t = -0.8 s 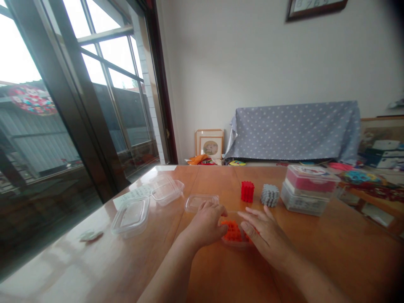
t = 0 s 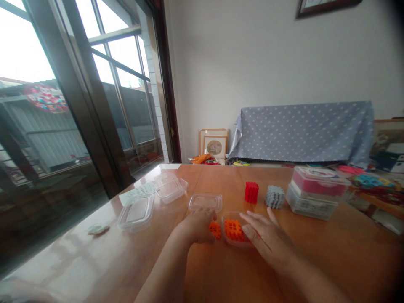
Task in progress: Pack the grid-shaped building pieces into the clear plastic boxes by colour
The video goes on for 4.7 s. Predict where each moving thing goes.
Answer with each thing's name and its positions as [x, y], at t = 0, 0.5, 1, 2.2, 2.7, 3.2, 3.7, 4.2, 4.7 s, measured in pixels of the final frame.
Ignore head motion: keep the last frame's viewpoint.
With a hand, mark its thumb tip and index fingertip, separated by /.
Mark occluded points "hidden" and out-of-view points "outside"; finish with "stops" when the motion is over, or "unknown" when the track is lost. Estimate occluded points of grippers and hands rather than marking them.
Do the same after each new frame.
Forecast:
orange grid piece: [215, 227] [214, 226] [228, 216] [237, 227] [237, 227] [237, 227] [237, 227] [237, 227] hidden
orange grid piece: hidden [216, 234] [216, 234] [216, 234] [215, 231] [216, 230] [217, 212] [234, 224] [234, 222]
left hand: [212, 242]/[216, 223] [209, 237]/[213, 223] [223, 224]/[227, 212] [210, 231]/[213, 219] [212, 242]/[214, 229] [214, 240]/[214, 227] [215, 219]/[215, 210] [234, 231]/[235, 222] [220, 219]/[225, 217]
right hand: [245, 230]/[238, 216] [247, 228]/[241, 214] [249, 225]/[242, 214] [247, 228]/[239, 216] [249, 226]/[242, 214] [255, 220]/[247, 209] [255, 219]/[248, 208] [253, 221]/[246, 213] [250, 225]/[241, 216]

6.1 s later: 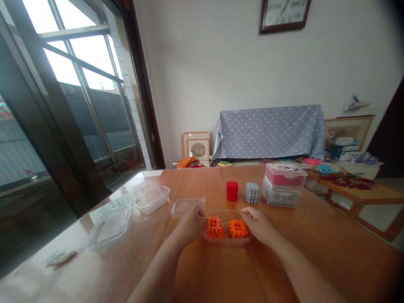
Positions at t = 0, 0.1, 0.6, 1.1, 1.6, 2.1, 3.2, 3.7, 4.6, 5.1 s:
clear plastic lid: [188, 206] [188, 206] [188, 206] [188, 207] [188, 202] [196, 187] hidden [228, 224] [226, 223] [224, 222]
left hand: [201, 221]/[203, 219] [201, 220]/[202, 219] [180, 207]/[180, 209] [184, 218]/[189, 218] [188, 209]/[189, 211] [187, 193]/[187, 195] [196, 199]/[195, 207] [205, 218]/[204, 217] [206, 223]/[205, 225] [207, 220]/[204, 222]
right hand: [244, 214]/[239, 215] [244, 214]/[239, 213] [244, 210]/[241, 213] [244, 210]/[241, 214] [244, 208]/[241, 212] [253, 199]/[250, 198] unknown

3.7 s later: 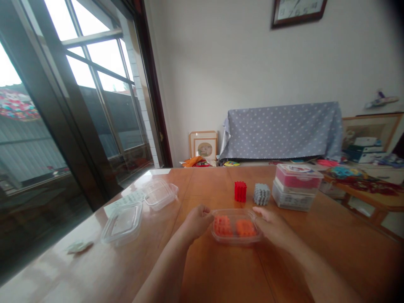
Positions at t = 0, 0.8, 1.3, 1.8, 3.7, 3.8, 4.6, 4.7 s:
clear plastic box: [235, 231] [235, 229] [233, 227] [249, 224] [301, 220] stops
clear plastic lid: [235, 225] [235, 223] [232, 222] [248, 218] [303, 214] stops
orange grid piece: [223, 224] [222, 223] [222, 222] [239, 220] hidden hidden [286, 213] [286, 213]
left hand: [213, 217]/[212, 216] [214, 222]/[213, 224] [215, 219]/[212, 221] unknown
right hand: [252, 214]/[249, 208] [252, 219]/[248, 220] [253, 219]/[249, 220] [270, 214]/[272, 221] [275, 195]/[267, 197] [275, 195]/[267, 197] [245, 219]/[243, 223] [245, 219]/[243, 223]

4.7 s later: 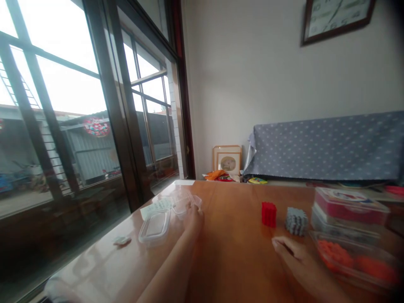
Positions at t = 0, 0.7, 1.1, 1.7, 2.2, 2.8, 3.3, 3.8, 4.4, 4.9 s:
clear plastic box: [187, 209] [211, 213] [246, 236] [245, 237] [246, 239] [252, 245] [267, 254] [274, 256] [275, 251] [275, 251]
clear plastic lid: [184, 201] [209, 206] [247, 227] [246, 226] [215, 208] [220, 219] [218, 215] stops
left hand: [201, 212]/[200, 211] [227, 225]/[223, 227] [250, 237]/[242, 247] [238, 219]/[240, 220] [206, 203]/[206, 202] [214, 214]/[214, 215] [241, 224]/[241, 231] [259, 224]/[250, 206] [269, 226]/[256, 196] [270, 227]/[259, 197]
right hand: [274, 245]/[272, 250] [274, 243]/[272, 250] [279, 240]/[275, 239] [266, 254]/[259, 250] [270, 257]/[268, 261] [278, 260]/[279, 265] [291, 256]/[306, 273] [295, 242]/[308, 260] [306, 227]/[310, 243] [302, 228]/[304, 243]

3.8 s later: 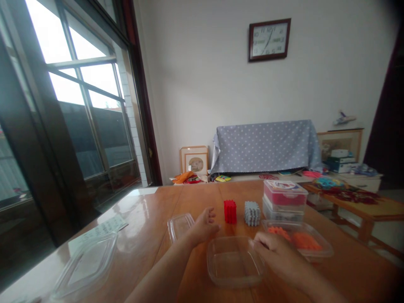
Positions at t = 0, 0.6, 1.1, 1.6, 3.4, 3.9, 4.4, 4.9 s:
stack of red grid pieces: [230, 211] [229, 211] [231, 211] [231, 211] [192, 253] [190, 259] [188, 265] [188, 265]
left hand: [221, 228]/[214, 209] [231, 226]/[220, 197] [232, 227]/[222, 197] [233, 225]/[225, 201] [192, 278]/[192, 235] unknown
right hand: [251, 241]/[262, 256] [259, 224]/[263, 239] [256, 225]/[259, 239] [256, 226]/[259, 240] [248, 242]/[248, 239] [247, 245]/[245, 245] [243, 244]/[243, 245] [243, 245]/[242, 248]

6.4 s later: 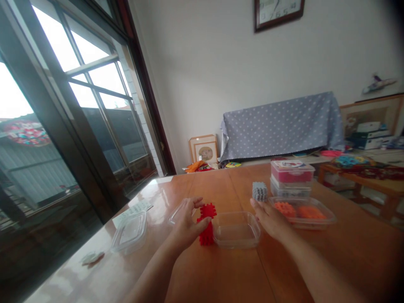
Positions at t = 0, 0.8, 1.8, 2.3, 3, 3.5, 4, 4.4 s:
red grid piece: [208, 210] [246, 228] [247, 233] stops
red grid piece: [205, 221] [205, 221] [205, 223] [205, 217] [243, 224] [245, 228] stops
left hand: [207, 220]/[203, 201] [244, 235]/[242, 223] [201, 227]/[204, 213] [204, 226]/[206, 212] [245, 235]/[243, 222] [239, 230]/[241, 226] [237, 229]/[242, 225] [210, 213]/[213, 209]
right hand: [252, 202]/[252, 214] [256, 197]/[255, 213] [252, 201]/[253, 217] [252, 202]/[255, 218] [253, 201]/[255, 217] [251, 206]/[253, 218] [251, 211]/[251, 210] [250, 212]/[250, 211]

